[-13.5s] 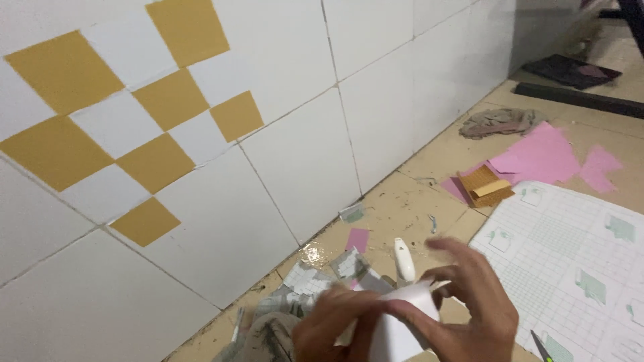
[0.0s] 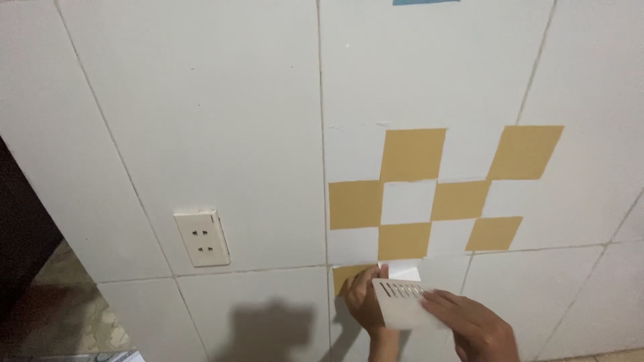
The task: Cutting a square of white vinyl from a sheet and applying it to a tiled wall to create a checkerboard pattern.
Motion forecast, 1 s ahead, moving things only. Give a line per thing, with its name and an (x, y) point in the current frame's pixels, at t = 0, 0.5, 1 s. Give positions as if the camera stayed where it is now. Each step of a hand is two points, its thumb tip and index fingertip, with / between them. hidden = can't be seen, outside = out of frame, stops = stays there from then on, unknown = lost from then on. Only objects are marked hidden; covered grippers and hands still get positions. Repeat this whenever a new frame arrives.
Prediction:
white slotted plastic scraper: (404, 303) (386, 290) (387, 284)
right hand: (457, 336)/(427, 303) (418, 305)/(400, 287) (410, 296)/(400, 281)

